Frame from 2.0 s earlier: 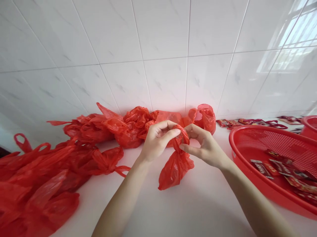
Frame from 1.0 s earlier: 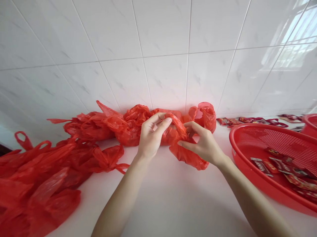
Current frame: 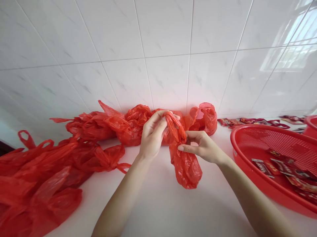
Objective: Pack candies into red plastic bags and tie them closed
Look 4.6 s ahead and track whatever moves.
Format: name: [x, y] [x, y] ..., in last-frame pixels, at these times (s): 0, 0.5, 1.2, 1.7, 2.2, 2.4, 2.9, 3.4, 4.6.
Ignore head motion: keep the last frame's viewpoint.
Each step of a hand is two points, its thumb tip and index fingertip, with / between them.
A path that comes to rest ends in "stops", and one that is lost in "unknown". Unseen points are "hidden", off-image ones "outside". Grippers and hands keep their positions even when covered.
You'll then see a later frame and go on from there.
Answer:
filled red plastic bag with knotted handles: [184, 160] [186, 158] [186, 157] [182, 156] [177, 156] [176, 156] [177, 157] [183, 158] [187, 158]
left hand: [170, 115]/[172, 116] [170, 117]/[173, 115] [181, 121]/[181, 128] [176, 120]/[180, 123] [174, 120]/[177, 118] [176, 121]/[180, 119] [183, 129]/[181, 119] [179, 127]/[180, 119] [189, 135]/[193, 131]
right hand: [177, 147]/[180, 146] [177, 146]/[182, 146] [178, 143]/[190, 145] [178, 147]/[185, 147] [178, 147]/[180, 147] [177, 144]/[180, 145] [182, 137]/[185, 142] [184, 137]/[184, 138] [192, 128]/[193, 129]

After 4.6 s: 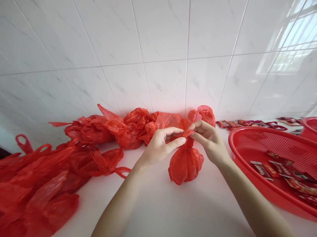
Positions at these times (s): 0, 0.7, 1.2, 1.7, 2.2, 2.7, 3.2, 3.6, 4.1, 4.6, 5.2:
left hand: [186, 138]/[191, 134] [185, 140]/[188, 132] [185, 139]/[188, 133] [186, 143]/[188, 133] [188, 141]/[186, 129] [186, 141]/[187, 129] [185, 142]/[187, 132] [183, 136]/[179, 134] [184, 137]/[182, 128] [181, 138]/[180, 130] [183, 130]/[185, 129]
right hand: [189, 131]/[191, 133] [191, 133]/[193, 138] [190, 130]/[195, 145] [188, 135]/[190, 145] [186, 138]/[188, 144] [186, 135]/[190, 142] [187, 133]/[190, 141] [187, 131]/[191, 140] stops

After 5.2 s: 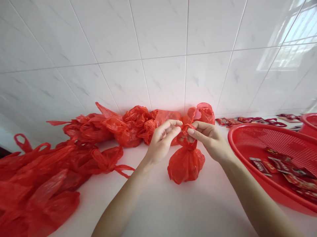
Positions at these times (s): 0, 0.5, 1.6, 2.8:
left hand: [182, 127]/[184, 126] [184, 130]/[182, 127] [182, 126]/[184, 127] [188, 133]/[184, 150]
right hand: [188, 129]/[190, 137] [191, 126]/[190, 139] [186, 136]/[191, 148] [189, 139]/[189, 146]

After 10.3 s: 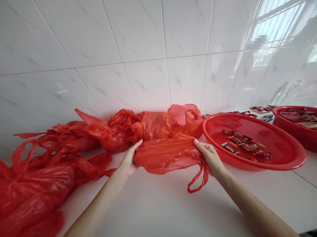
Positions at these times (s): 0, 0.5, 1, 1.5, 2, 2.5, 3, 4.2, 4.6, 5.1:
thin red plastic bag: [169, 155] [170, 148] [171, 148] [176, 163] [184, 161] [178, 168] [171, 169] [187, 169] stops
left hand: [142, 142]/[147, 142] [163, 162]/[147, 129] [152, 146]/[156, 137] [154, 155]/[150, 163] [154, 151]/[159, 147] [169, 159]/[172, 162] [147, 191]/[151, 184] [167, 169]/[173, 158] stops
right hand: [194, 140]/[194, 152] [185, 146]/[188, 158] [183, 149]/[184, 159] [178, 168]/[178, 144] [196, 157]/[186, 148] [184, 164]/[179, 158] [195, 169]/[187, 152] unknown

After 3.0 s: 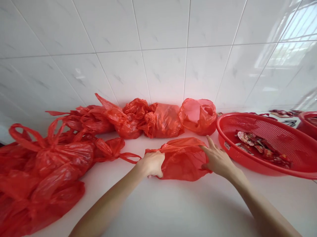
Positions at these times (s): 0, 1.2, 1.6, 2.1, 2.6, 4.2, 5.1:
thin red plastic bag: [181, 160] [200, 162] [200, 162] [199, 162] [200, 162] [199, 163] [189, 157]
left hand: [157, 176]/[162, 171] [179, 159]/[185, 150] [178, 160]/[185, 150] [177, 159]/[185, 152] [177, 160]/[184, 151] [177, 160]/[184, 150] [171, 155]/[176, 138]

